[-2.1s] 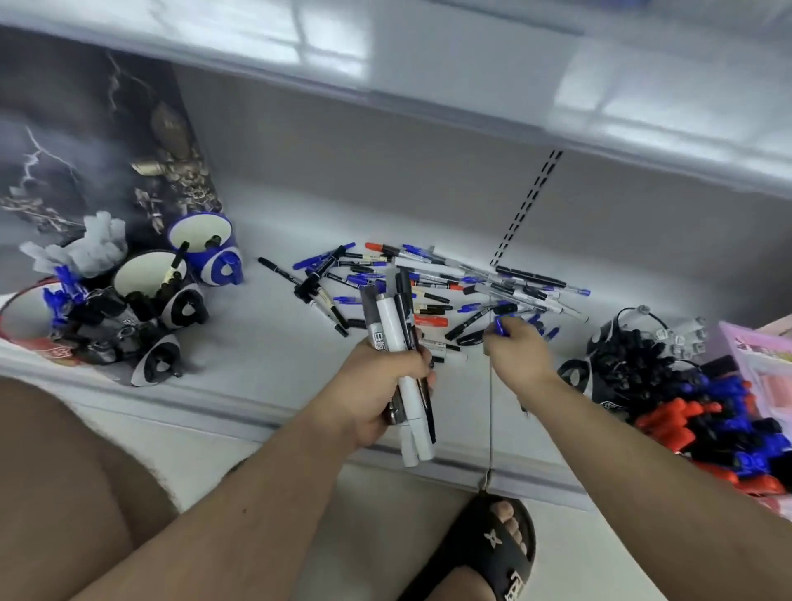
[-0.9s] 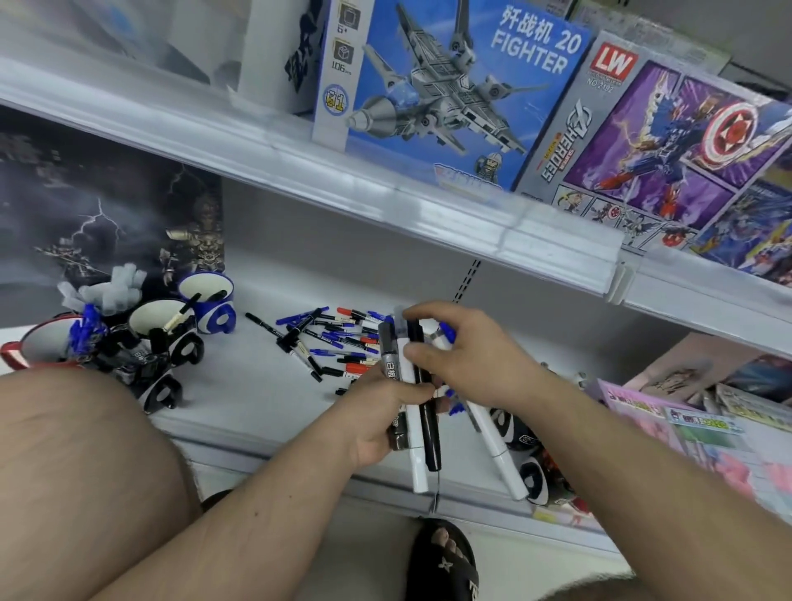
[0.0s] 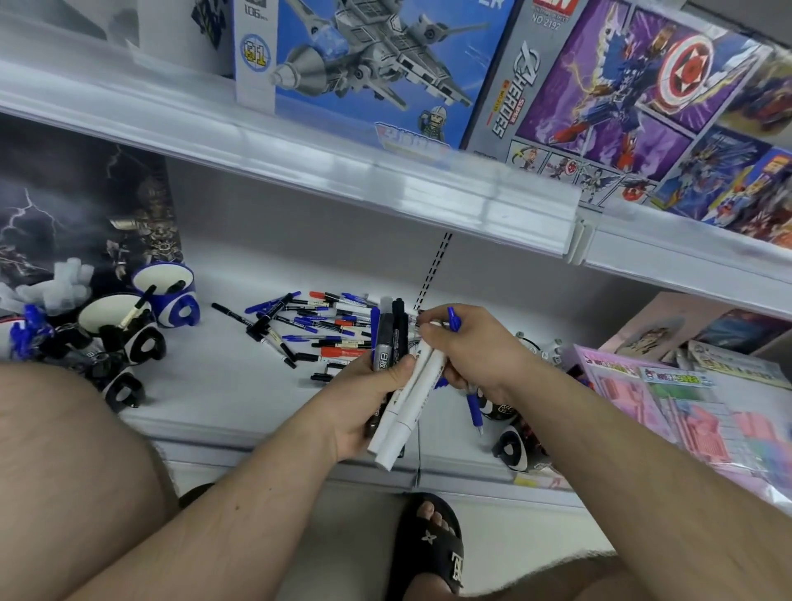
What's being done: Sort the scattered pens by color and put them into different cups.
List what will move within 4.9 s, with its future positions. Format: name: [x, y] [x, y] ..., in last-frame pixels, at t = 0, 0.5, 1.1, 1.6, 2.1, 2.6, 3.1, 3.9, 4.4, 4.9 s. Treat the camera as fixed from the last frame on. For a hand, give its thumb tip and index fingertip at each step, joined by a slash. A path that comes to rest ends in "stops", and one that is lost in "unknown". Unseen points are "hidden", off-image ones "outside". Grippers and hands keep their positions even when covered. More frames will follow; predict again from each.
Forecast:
blue ballpoint pen: [467, 372] [586, 338] [583, 315] [533, 339] [529, 335] [525, 337] [452, 354] [452, 321] [444, 330] [425, 331]
white marker: [413, 403] [528, 339] [557, 340] hidden hidden hidden hidden hidden hidden hidden
white marker: [401, 394] [519, 327] [553, 331] hidden hidden hidden hidden hidden hidden hidden
blue marker: [375, 337] [390, 339] [438, 320] [420, 330] [415, 333] [408, 325] [382, 279] [386, 308] [404, 345] [428, 387]
thick black marker: [398, 347] [418, 379] [465, 350] [446, 365] [438, 367] [428, 371] [355, 379] [289, 433] [292, 401] [307, 435]
white pen with black cap: hidden hidden hidden hidden hidden hidden [397, 312] [360, 376] [323, 337] [358, 372]
black gel pen with gray cap: [384, 359] [402, 362] [451, 335] [431, 350] [425, 355] [412, 357] [352, 344] [303, 387] [280, 365] [308, 383]
left hand: [421, 362]/[424, 361] [434, 358]/[427, 355] [476, 329]/[477, 334] [458, 344]/[453, 347] [452, 348]/[449, 348] [444, 356]/[448, 351] [388, 381]/[420, 346] [315, 436]/[378, 405] [328, 394]/[351, 356] [327, 428]/[390, 390]
right hand: [425, 325]/[418, 326] [567, 290]/[560, 295] [583, 313]/[583, 309] [528, 332]/[532, 347] [526, 332]/[539, 350] [496, 282]/[487, 306] [415, 269]/[408, 299] [416, 278]/[404, 272] [420, 275]/[406, 285] [365, 294]/[362, 311]

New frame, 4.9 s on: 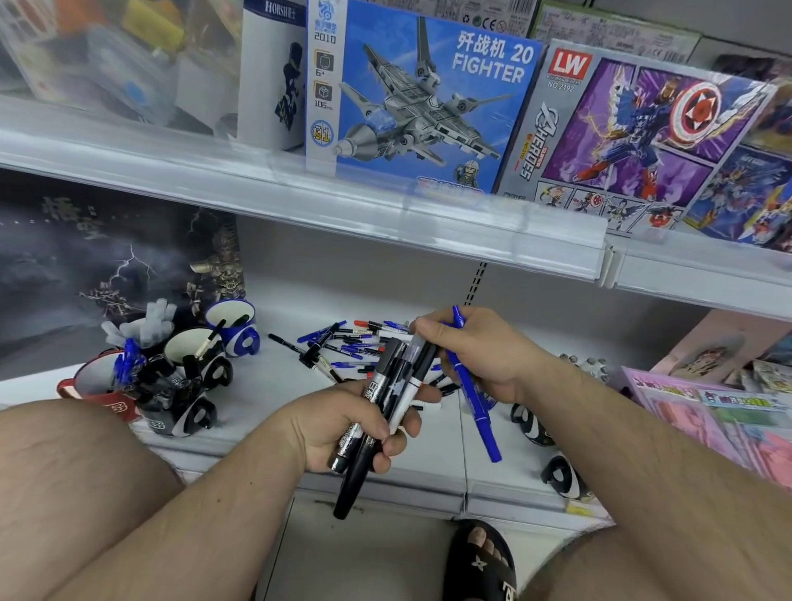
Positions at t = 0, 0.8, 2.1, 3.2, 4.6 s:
blue ballpoint pen: [469, 353] [506, 364] [703, 384] [548, 336] [351, 313]
blue marker: [474, 404] [459, 388] [650, 393] hidden hidden
thick black marker: [369, 446] [378, 431] [517, 409] [496, 426] [305, 310]
white pen with black cap: [410, 390] [403, 369] [510, 364] [506, 372] [175, 326]
blue gel pen with frosted cap: hidden [400, 341] [501, 353] [497, 360] [167, 312]
black gel pen with gray cap: [368, 400] [371, 392] [498, 385] [482, 400] [145, 326]
left hand: [386, 440]/[440, 407] [413, 413]/[426, 383] [530, 380]/[532, 381] [515, 396]/[518, 390] [183, 326]/[190, 322]
right hand: [413, 321]/[411, 336] [463, 315]/[449, 309] [691, 386]/[686, 389] [518, 346]/[531, 358] [331, 303]/[332, 299]

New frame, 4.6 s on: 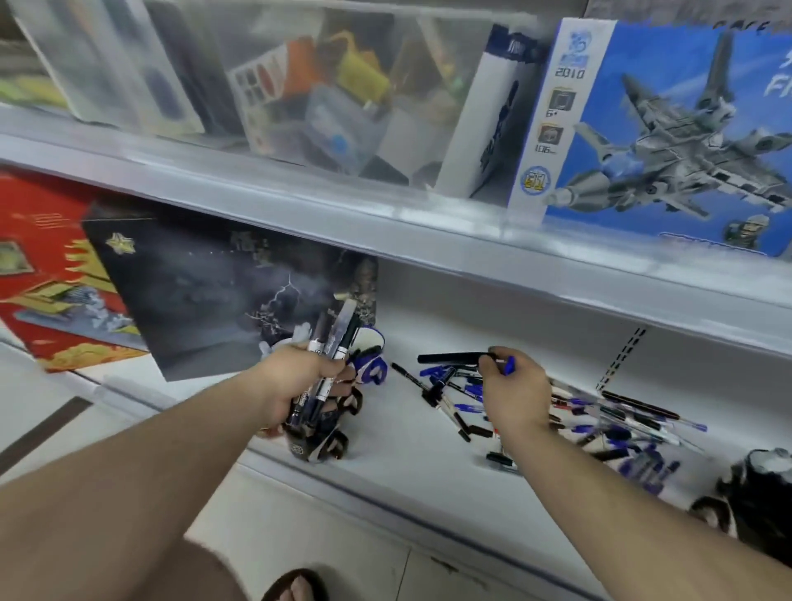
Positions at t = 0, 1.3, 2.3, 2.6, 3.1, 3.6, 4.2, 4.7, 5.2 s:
blue ballpoint pen: [509, 368] [369, 361] [708, 457] outside outside outside outside outside outside
white pen with black cap: [335, 366] [317, 351] [602, 409] [749, 449] outside hidden hidden hidden hidden
blue gel pen with frosted cap: [330, 351] [307, 335] [543, 385] [645, 416] [703, 436] [681, 447] [719, 457] outside [738, 465]
black gel pen with gray cap: [311, 363] [284, 352] [507, 399] [610, 425] [662, 443] [641, 442] [685, 462] outside [697, 469]
left hand: [343, 367]/[349, 362] [319, 357]/[322, 349] [546, 424]/[552, 410] [656, 447]/[660, 437] [718, 448]/[716, 463] [687, 461]/[698, 463] [737, 470]/[736, 476] outside [764, 473]/[778, 495]
right hand: [487, 354]/[485, 348] [342, 323]/[339, 327] [656, 386]/[655, 399] outside outside outside outside outside outside

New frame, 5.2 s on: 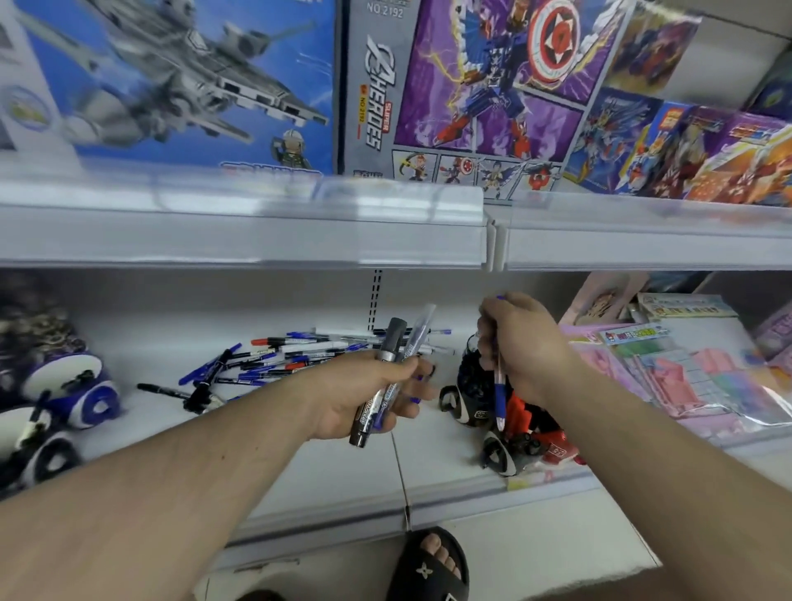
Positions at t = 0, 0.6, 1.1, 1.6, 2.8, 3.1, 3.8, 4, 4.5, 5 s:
blue ballpoint pen: [499, 366] [379, 364] [205, 371] outside outside outside [22, 463] outside outside outside
blue gel pen with frosted cap: [403, 366] [272, 377] [87, 359] outside hidden hidden hidden hidden hidden hidden
black gel pen with gray cap: [377, 382] [155, 431] outside outside outside outside outside hidden hidden hidden
left hand: [417, 364]/[431, 377] [219, 389]/[221, 417] outside outside outside outside outside outside outside outside
right hand: [486, 310]/[484, 313] [329, 329]/[319, 328] [159, 330]/[147, 319] outside outside outside outside outside outside outside

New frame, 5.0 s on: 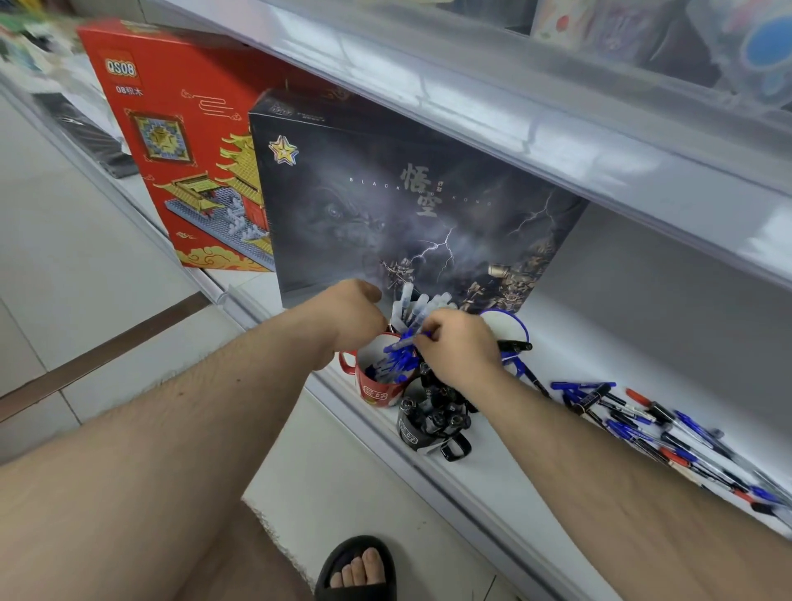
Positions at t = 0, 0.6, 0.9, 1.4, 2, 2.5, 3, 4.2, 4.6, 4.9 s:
bunch of black, red and white markers: [701, 536] [701, 536] [701, 536] [701, 536] [677, 526] [671, 581] [690, 587] outside outside outside
left hand: [376, 320]/[381, 297] [461, 371]/[466, 367] [582, 439]/[589, 413] [623, 511]/[617, 481] [605, 518]/[596, 487] [612, 550]/[607, 521] [604, 559]/[596, 531] outside outside outside
right hand: [417, 333]/[422, 339] [458, 371]/[456, 354] [580, 488]/[574, 477] [674, 590]/[696, 490] [670, 561]/[665, 511] [664, 591]/[653, 560] [663, 600]/[670, 589] outside outside outside

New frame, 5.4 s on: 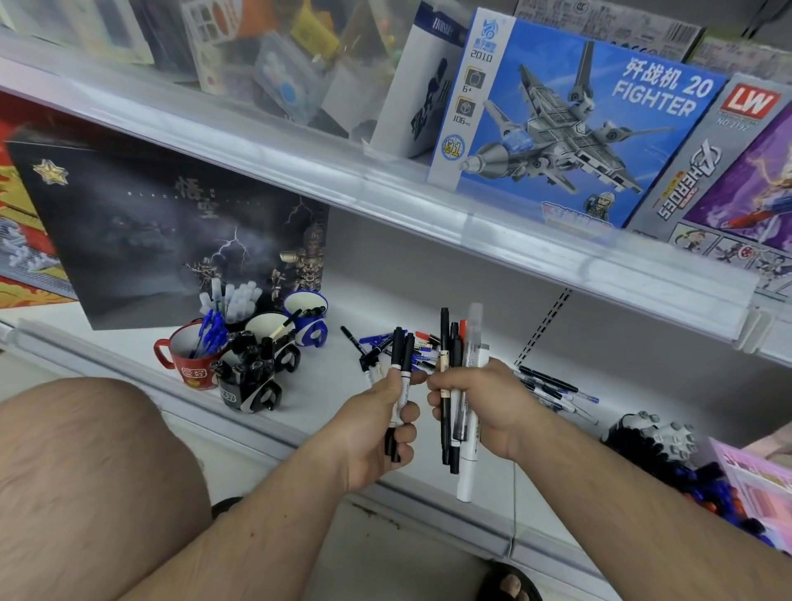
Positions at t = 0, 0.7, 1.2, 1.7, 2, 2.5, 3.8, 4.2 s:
bunch of black, red and white markers: [443, 397] [442, 408] [443, 406] [435, 398] [427, 403] [338, 379] [177, 303] [191, 294]
black gel pen with frosted cap: [468, 372] [463, 373] [459, 363] [455, 368] [455, 379] [404, 346] [231, 282] hidden
left hand: [398, 369]/[425, 384] [467, 400]/[456, 386] [470, 404]/[483, 412] [462, 429]/[463, 410] [455, 434]/[458, 411] [357, 390]/[362, 381] [193, 302]/[193, 302] [208, 297]/[208, 293]
right hand: [430, 385]/[426, 385] [416, 386]/[415, 389] [419, 372]/[432, 348] [441, 339]/[445, 337] [459, 335]/[451, 343] [419, 314]/[437, 301] [240, 271]/[239, 257] [233, 297]/[231, 302]

